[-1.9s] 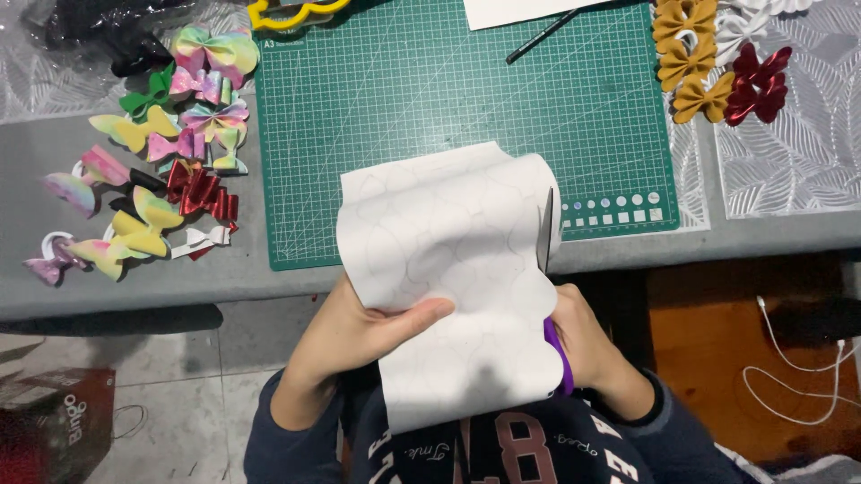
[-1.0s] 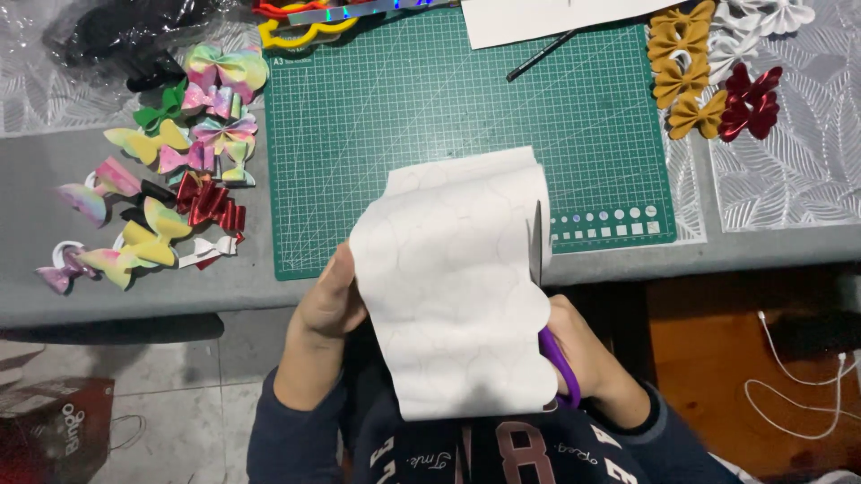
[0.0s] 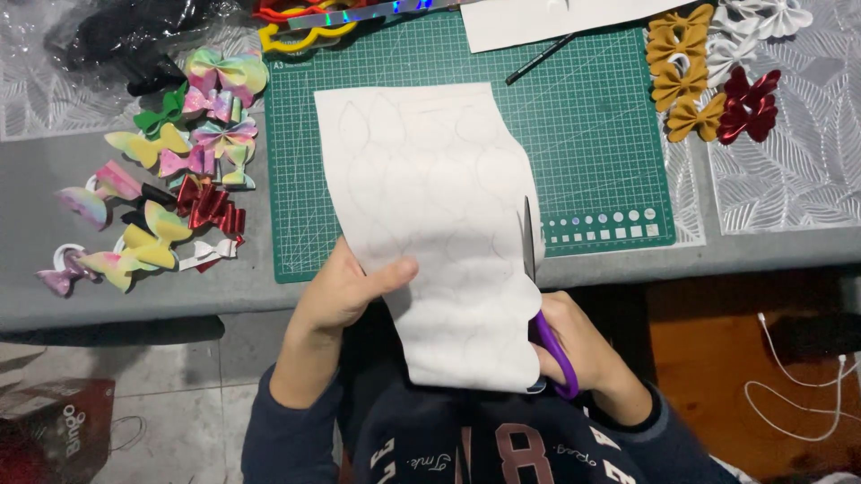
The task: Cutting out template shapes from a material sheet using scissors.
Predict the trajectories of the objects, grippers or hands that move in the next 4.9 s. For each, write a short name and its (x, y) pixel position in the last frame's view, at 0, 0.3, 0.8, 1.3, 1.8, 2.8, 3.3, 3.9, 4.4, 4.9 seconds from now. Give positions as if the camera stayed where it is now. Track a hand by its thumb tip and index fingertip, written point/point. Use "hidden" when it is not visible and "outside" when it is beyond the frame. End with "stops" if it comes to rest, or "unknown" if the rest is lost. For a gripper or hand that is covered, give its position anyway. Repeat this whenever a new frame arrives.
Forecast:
white material sheet with traced shapes: (436, 231) (439, 227) (456, 248) (462, 259) (465, 268) (466, 274) (462, 273) (455, 268) (444, 267) (440, 264)
purple-handled scissors: (537, 298) (542, 298) hidden hidden hidden hidden hidden (550, 278) (549, 286) (547, 295)
left hand: (408, 271)/(417, 210) (429, 259)/(425, 216) (449, 284)/(431, 233) (458, 291)/(444, 251) (456, 292)/(440, 256) (450, 300)/(435, 256) (448, 296)/(429, 241) (443, 294)/(428, 234) (434, 291)/(418, 228) (429, 295)/(414, 228)

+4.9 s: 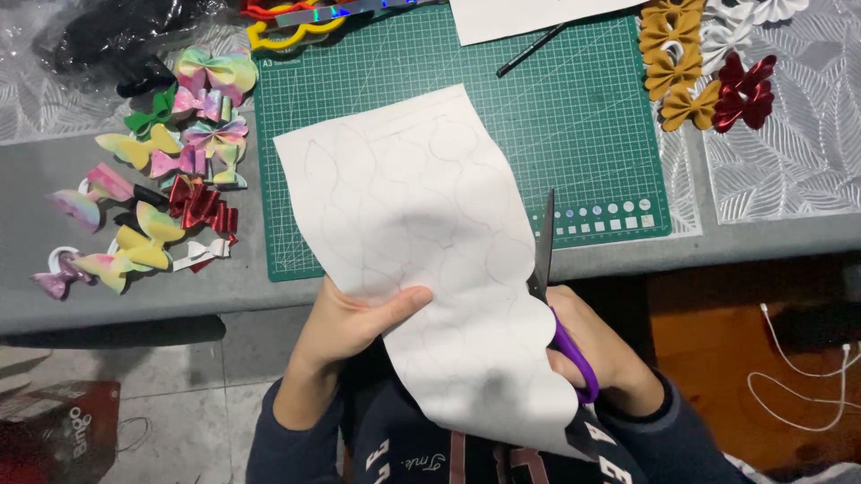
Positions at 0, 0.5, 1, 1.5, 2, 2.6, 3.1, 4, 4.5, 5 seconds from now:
white material sheet with traced shapes: (433, 265) (428, 261) (424, 257) (417, 253) (417, 249) (423, 245) (426, 244) (430, 245) (433, 247) (436, 251)
purple-handled scissors: (542, 294) (544, 297) (543, 300) (541, 301) (543, 306) (544, 309) (545, 311) (549, 318) stops
left hand: (422, 297)/(408, 229) (418, 294)/(408, 229) (418, 299)/(401, 226) (412, 303)/(404, 237) (409, 301)/(406, 236) (409, 304)/(409, 235) (407, 304)/(412, 230) (406, 311)/(414, 236) stops
right hand: (513, 353)/(482, 312) (535, 357)/(494, 319) (541, 364)/(522, 331) (534, 366)/(527, 334) (543, 371)/(560, 348) (550, 379)/(563, 353) (552, 375)/(567, 349) (563, 382)/(583, 358) (565, 382)/(578, 348) (572, 382)/(579, 355)

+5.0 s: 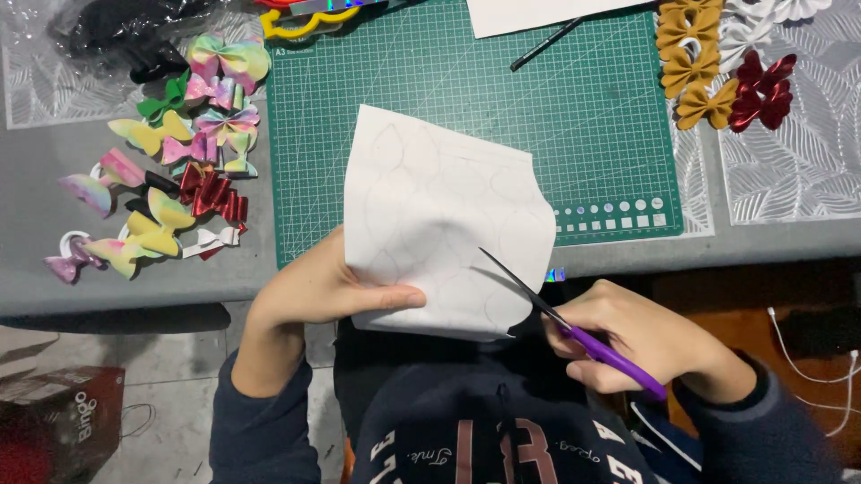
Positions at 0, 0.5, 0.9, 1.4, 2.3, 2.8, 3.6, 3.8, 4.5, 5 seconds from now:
purple-handled scissors: (556, 317) (557, 319) (555, 309) (553, 299) (546, 302) (547, 300) stops
left hand: (414, 305)/(430, 229) (415, 306)/(432, 225) (431, 314)/(446, 247) (429, 295)/(440, 255) (437, 307)/(442, 279) (439, 307)/(443, 278) (438, 311)/(442, 275) (437, 311)/(441, 272) (439, 314)/(442, 278) (437, 320)/(439, 277)
right hand: (580, 381)/(587, 354) (583, 380)/(593, 358) (565, 373)/(574, 346) (563, 367)/(570, 345) (512, 366)/(484, 300) (514, 361)/(491, 307) (509, 364)/(487, 301) (510, 364)/(487, 302) (506, 368)/(490, 299) (510, 366)/(491, 306)

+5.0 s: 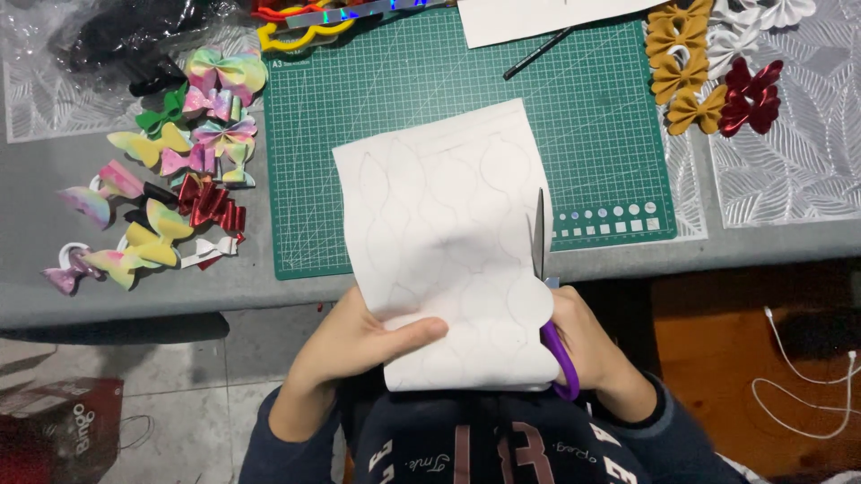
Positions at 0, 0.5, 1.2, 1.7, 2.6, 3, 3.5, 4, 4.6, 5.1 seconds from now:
white material sheet with traced shapes: (449, 259) (448, 250) (461, 291) (463, 297) (457, 296) (449, 294) stops
purple-handled scissors: (543, 296) (539, 296) (548, 275) (544, 280) (543, 267) (537, 268) (535, 273) (536, 277) (539, 286) (541, 288)
left hand: (434, 321)/(436, 279) (419, 254)/(421, 205) (449, 293)/(447, 267) (438, 299)/(435, 271) (450, 301)/(445, 268) (444, 300)/(436, 264) (435, 301)/(429, 264) (432, 304)/(426, 269) stops
right hand: (507, 366)/(488, 307) (507, 349)/(488, 313) (502, 349)/(496, 286) (504, 355)/(492, 281) (508, 348)/(500, 282) (503, 357)/(497, 278) (500, 347)/(495, 273) (504, 351)/(487, 301) (509, 363)/(495, 319) (513, 339)/(486, 308)

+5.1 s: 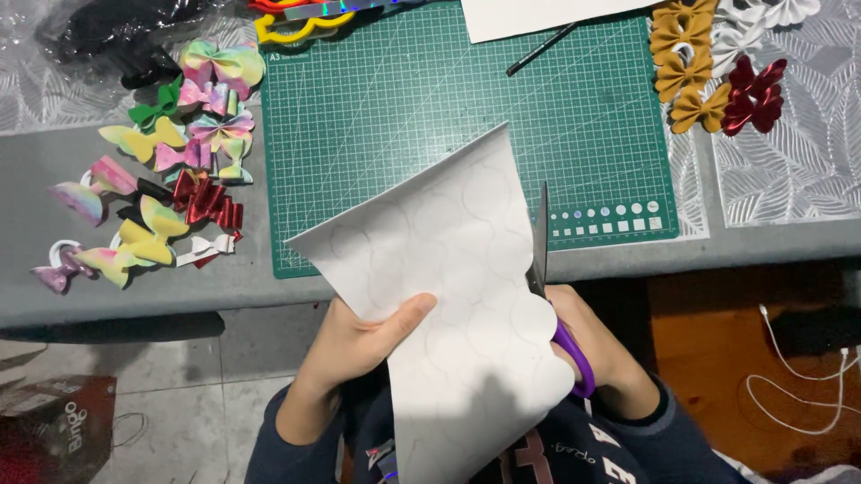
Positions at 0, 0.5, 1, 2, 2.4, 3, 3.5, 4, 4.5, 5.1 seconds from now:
white material sheet with traced shapes: (449, 301) (449, 299) (447, 299) (465, 255) (471, 204) (447, 260) (447, 258) (444, 257) (452, 262) (453, 265)
purple-handled scissors: (542, 289) (543, 290) (548, 290) (564, 258) (565, 249) (540, 294) (543, 302) (545, 303) (547, 305) (552, 308)
left hand: (426, 305)/(423, 270) (422, 297)/(418, 257) (421, 297)/(419, 254) (445, 234)/(447, 212) (441, 216)/(441, 181) (430, 283)/(429, 248) (426, 286)/(422, 243) (424, 288)/(419, 250) (427, 293)/(429, 259) (425, 293)/(424, 261)
right hand: (514, 341)/(486, 309) (526, 348)/(508, 318) (535, 344)/(523, 316) (543, 309)/(541, 284) (543, 298)/(562, 273) (524, 351)/(526, 320) (532, 361)/(546, 341) (537, 361)/(556, 346) (541, 367)/(554, 340) (559, 369)/(571, 346)

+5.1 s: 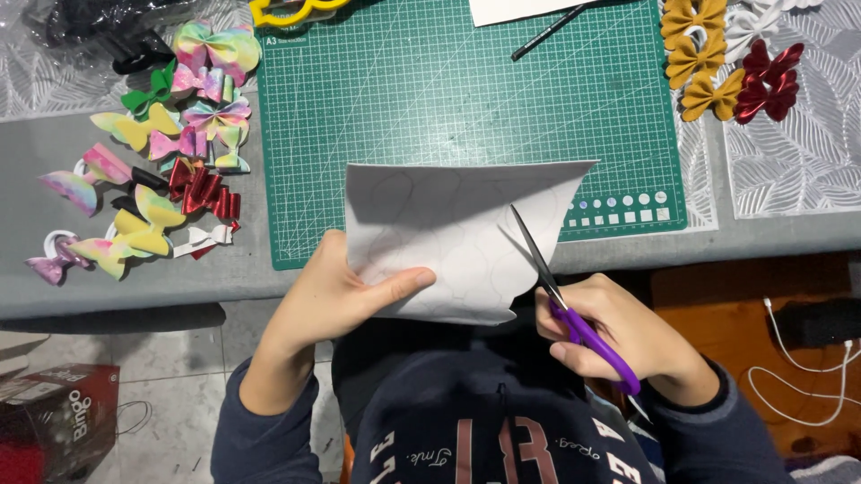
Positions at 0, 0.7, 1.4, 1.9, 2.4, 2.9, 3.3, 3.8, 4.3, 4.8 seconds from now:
white material sheet with traced shapes: (455, 250) (459, 255) (459, 258) (459, 257) (460, 264) (459, 269) (452, 273) (454, 273) (459, 285) (460, 290)
purple-handled scissors: (556, 296) (555, 299) (560, 307) (560, 309) (559, 306) (545, 287) (543, 293) (543, 286) stops
left hand: (425, 279)/(424, 246) (426, 288)/(425, 254) (424, 289)/(424, 259) (422, 290)/(419, 268) (424, 292)/(426, 266) (435, 290)/(434, 258) (426, 288)/(436, 258) (436, 294)/(442, 257) (441, 298)/(436, 263) (443, 305)/(439, 280)
right hand: (562, 357)/(575, 334) (565, 364)/(575, 335) (577, 366)/(588, 341) (577, 366)/(588, 343) (573, 363)/(588, 339) (534, 352)/(541, 331) (551, 361)/(554, 329) (530, 347)/(525, 323) (495, 344)/(477, 283) (504, 345)/(480, 293)

